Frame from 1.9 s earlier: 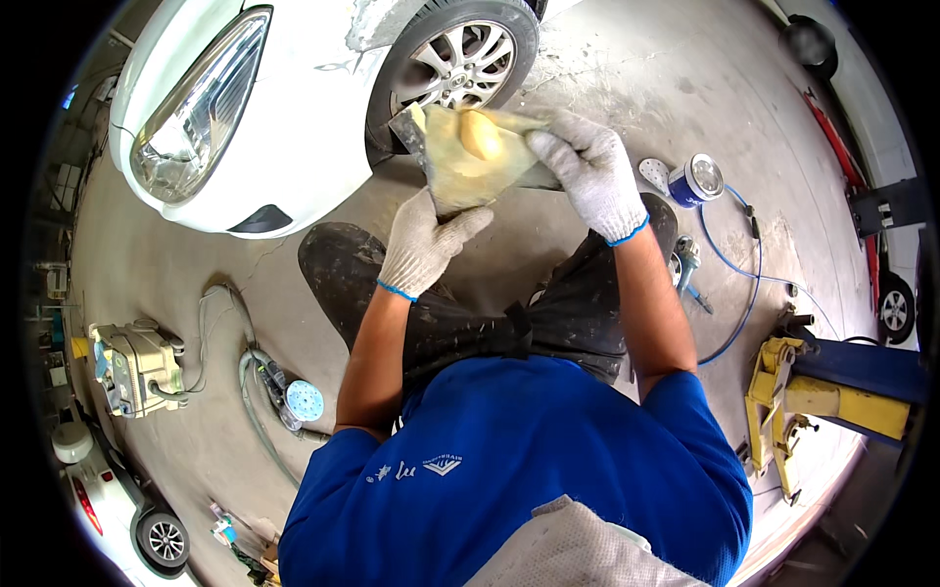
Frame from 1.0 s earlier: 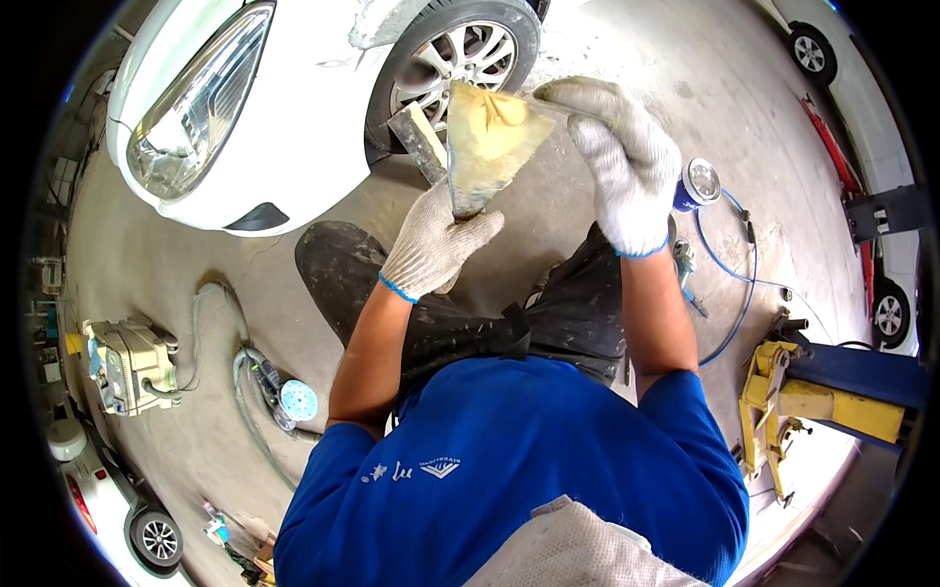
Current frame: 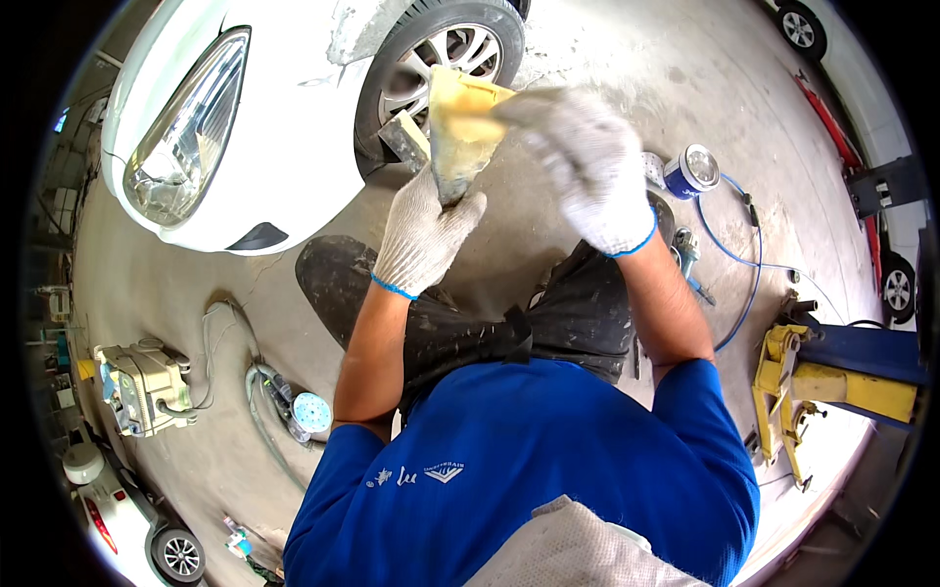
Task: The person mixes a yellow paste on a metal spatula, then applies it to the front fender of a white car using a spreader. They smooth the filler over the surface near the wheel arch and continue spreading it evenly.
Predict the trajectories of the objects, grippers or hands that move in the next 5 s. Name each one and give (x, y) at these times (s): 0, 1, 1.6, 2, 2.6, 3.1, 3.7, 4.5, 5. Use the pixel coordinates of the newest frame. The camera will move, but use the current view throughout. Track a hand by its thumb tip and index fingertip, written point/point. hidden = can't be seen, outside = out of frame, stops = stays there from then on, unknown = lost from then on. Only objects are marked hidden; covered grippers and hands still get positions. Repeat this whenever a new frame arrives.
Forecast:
flat rectangular spreader: (511, 112) (500, 143) (564, 96) (524, 156) (523, 107) (536, 112) (531, 89) (517, 148) (511, 102)
left hand: (480, 199)/(471, 170) (485, 193)/(477, 174) (476, 193)/(466, 156) (470, 174)/(459, 114) (489, 202)/(481, 193) (478, 196)/(471, 175) (489, 208)/(487, 191) (466, 181)/(454, 131) (477, 206)/(466, 196)
right hand: (530, 132)/(508, 111) (528, 155)/(498, 124) (589, 98)/(577, 74) (542, 111)/(521, 96) (543, 107)/(523, 89) (552, 137)/(521, 107) (567, 112)/(540, 85) (541, 104)/(522, 91) (527, 104)/(512, 80)

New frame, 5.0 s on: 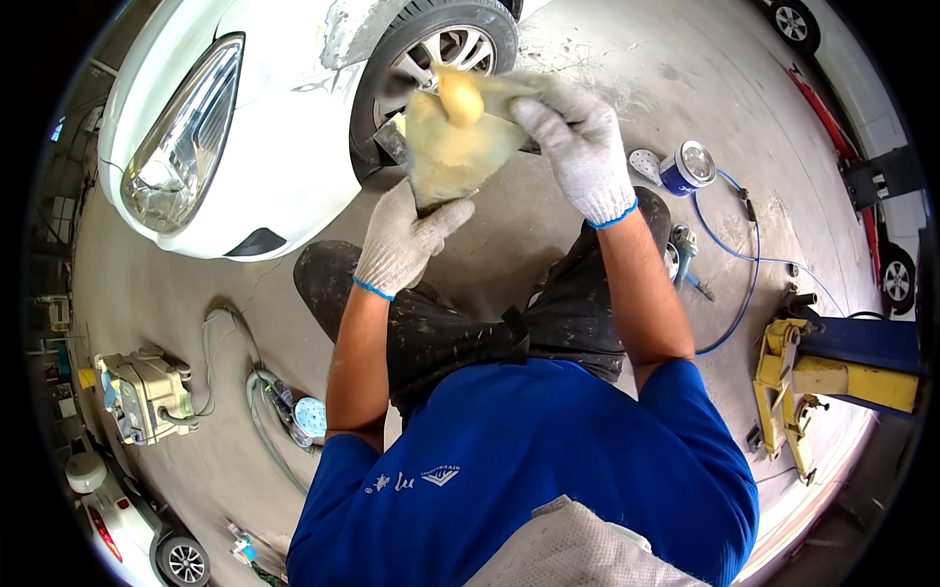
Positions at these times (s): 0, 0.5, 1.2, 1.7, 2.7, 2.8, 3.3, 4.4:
triangular metal spatula: (452, 151) (437, 143) (441, 138) (466, 143) (458, 160) (448, 163) (442, 165) (429, 141)
flat rectangular spreader: (502, 103) (476, 151) (518, 107) (529, 84) (513, 146) (531, 106) (525, 133) (493, 119)
left hand: (472, 207)/(461, 198) (455, 204)/(446, 171) (465, 202)/(456, 178) (477, 216)/(474, 198) (479, 201)/(453, 162) (476, 214)/(464, 203) (466, 213)/(453, 200) (459, 207)/(452, 185)
right hand: (518, 105)/(502, 81) (523, 172)/(477, 143) (538, 128)/(508, 100) (567, 98)/(541, 73) (543, 102)/(521, 87) (560, 86)/(549, 63) (536, 137)/(511, 120) (526, 140)/(499, 118)

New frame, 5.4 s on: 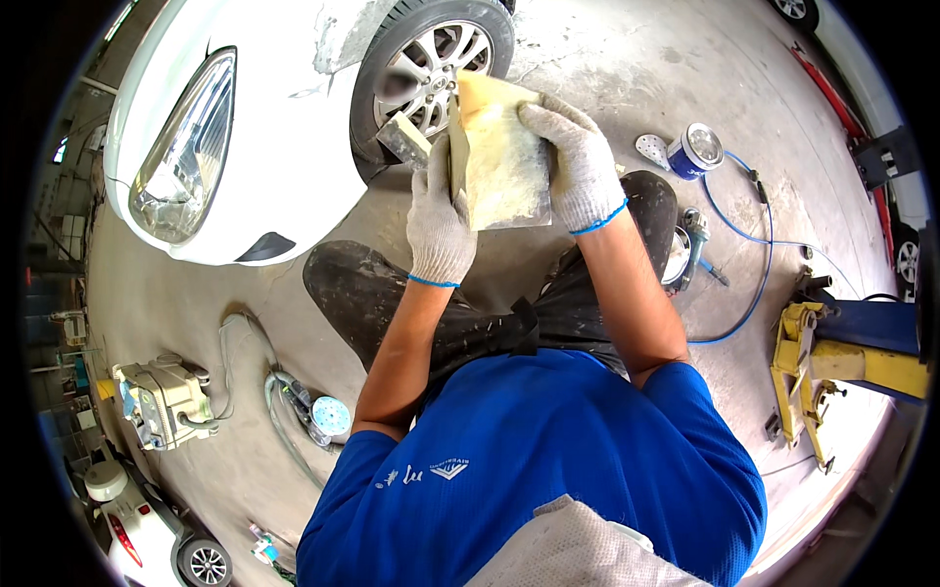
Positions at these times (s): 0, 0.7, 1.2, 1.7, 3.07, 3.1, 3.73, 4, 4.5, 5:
triangular metal spatula: (457, 147) (424, 139) (450, 131) (458, 132) (438, 142) (432, 137) (450, 126) (464, 124) (437, 106) (433, 151)
flat rectangular spreader: (504, 154) (524, 102) (470, 110) (498, 80) (524, 113) (523, 96) (484, 130) (498, 69) (493, 166) (519, 106)
left hand: (460, 186)/(442, 138) (458, 187)/(444, 167) (481, 187)/(468, 168) (485, 201)/(477, 172) (465, 193)/(455, 176) (461, 190)/(451, 172) (474, 193)/(466, 166) (480, 194)/(477, 173) (437, 149)/(413, 95) (465, 199)/(455, 172)
right hand: (523, 111)/(507, 95) (543, 108)/(520, 90) (495, 136)/(469, 111) (528, 99)/(505, 76) (538, 112)/(512, 91) (544, 109)/(516, 87) (520, 126)/(485, 107) (532, 90)/(502, 63) (512, 115)/(496, 104) (551, 71)/(536, 57)

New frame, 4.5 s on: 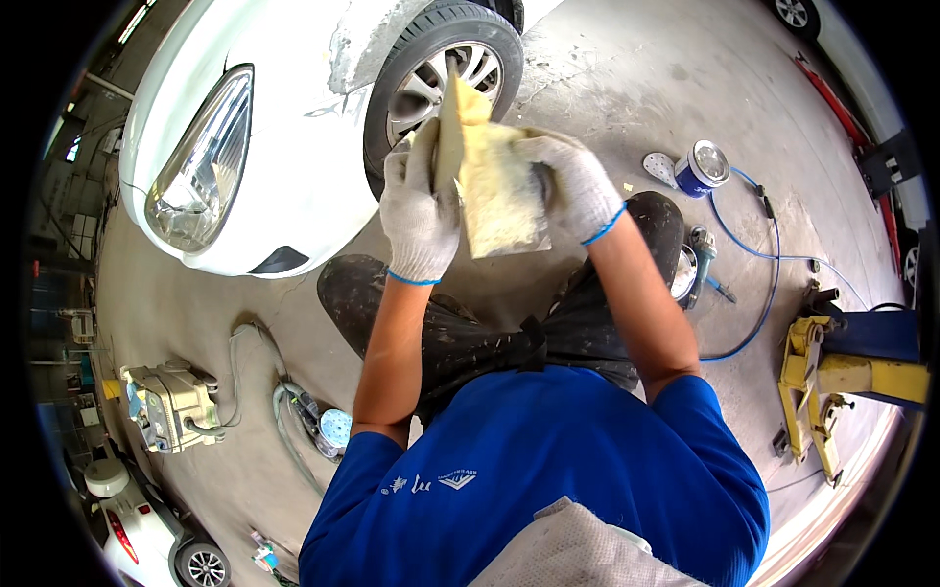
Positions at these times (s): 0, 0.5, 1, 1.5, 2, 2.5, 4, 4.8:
triangular metal spatula: (448, 129) (445, 172) (463, 174) (447, 171) (449, 164) (475, 171) (453, 216) (510, 189)
flat rectangular spreader: (502, 188) (526, 131) (518, 148) (529, 164) (534, 149) (525, 129) (520, 180) (595, 223)
left hand: (449, 171)/(425, 119) (475, 220)/(465, 193) (482, 225)/(470, 214) (481, 212)/(472, 202) (487, 209)/(479, 202) (498, 218)/(488, 208) (477, 263)/(470, 243) (528, 258)/(519, 234)
right hand: (520, 139)/(505, 127) (557, 96)/(542, 82) (537, 152)/(512, 134) (539, 150)/(523, 131) (552, 143)/(525, 122) (556, 129)/(534, 107) (510, 133)/(494, 124) (537, 172)/(521, 156)

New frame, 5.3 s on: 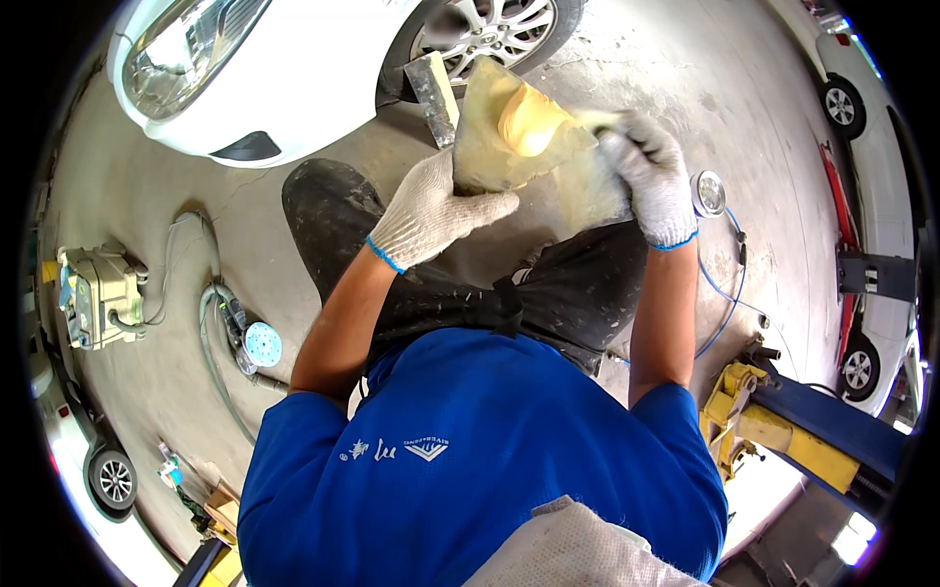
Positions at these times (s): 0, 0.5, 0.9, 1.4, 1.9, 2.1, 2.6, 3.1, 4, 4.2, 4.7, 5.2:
triangular metal spatula: (507, 135) (478, 114) (449, 115) (327, 119) (308, 208) (273, 241) (291, 243) (296, 231) (300, 224) (302, 221) (312, 210) (314, 212)
flat rectangular spreader: (590, 179) (531, 210) (549, 116) (564, 74) outside outside outside outside outside outside outside outside
left hand: (512, 204)/(501, 181) (481, 168)/(474, 141) (472, 171)/(459, 143) (360, 183)/(352, 168) (343, 236)/(333, 230) (307, 258)/(302, 261) (330, 259)/(319, 258) (335, 249)/(323, 244) (336, 238)/(327, 236) (337, 239)/(327, 238) (348, 227)/(338, 225) (351, 234)/(342, 231)
right hand: (605, 136)/(596, 122) (547, 153)/(542, 146) (557, 146)/(546, 102) (577, 72)/(572, 53) outside outside outside outside outside outside outside outside

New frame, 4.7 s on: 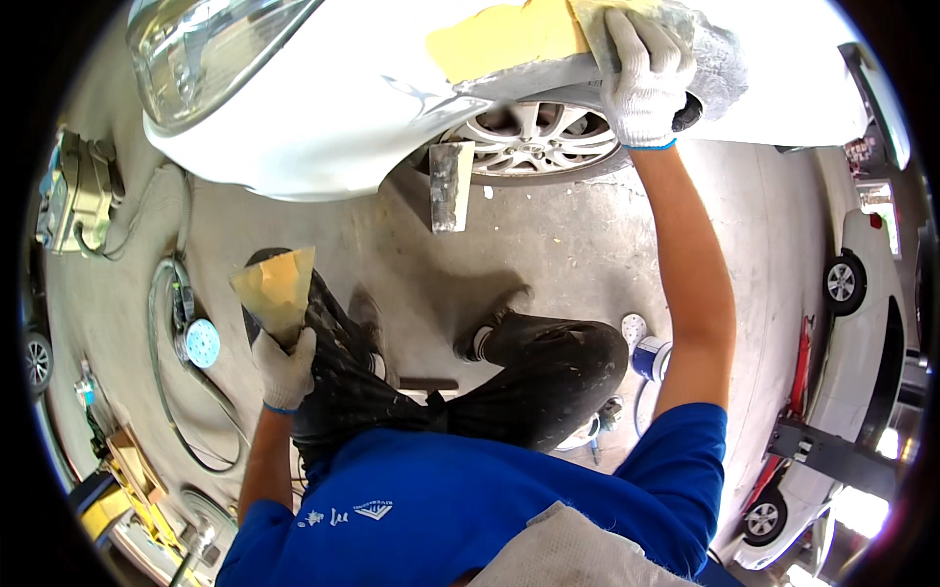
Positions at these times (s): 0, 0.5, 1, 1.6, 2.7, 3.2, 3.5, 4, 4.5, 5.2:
triangular metal spatula: (276, 293) (279, 293) (276, 294) (269, 280) (369, 301) (231, 326) (229, 319) stops
flat rectangular spreader: (604, 29) (615, 30) (624, 30) (593, 172) (411, 312) (555, 14) (552, 22) (520, 26) (574, 109) (606, 88)
left hand: (306, 330)/(298, 318) (309, 334)/(301, 324) (307, 332)/(300, 323) (314, 310)/(308, 305) (381, 356)/(374, 326) (270, 354)/(262, 353) stops
right hand: (622, 45)/(609, 6) (636, 27)/outside (642, 38)/(640, 8) (614, 179)/(621, 150) (451, 305)/(448, 253) (546, 61)/(502, 23) (513, 87)/(469, 55) (498, 87)/(446, 59) (580, 147)/(543, 115) (621, 124)/(594, 86)

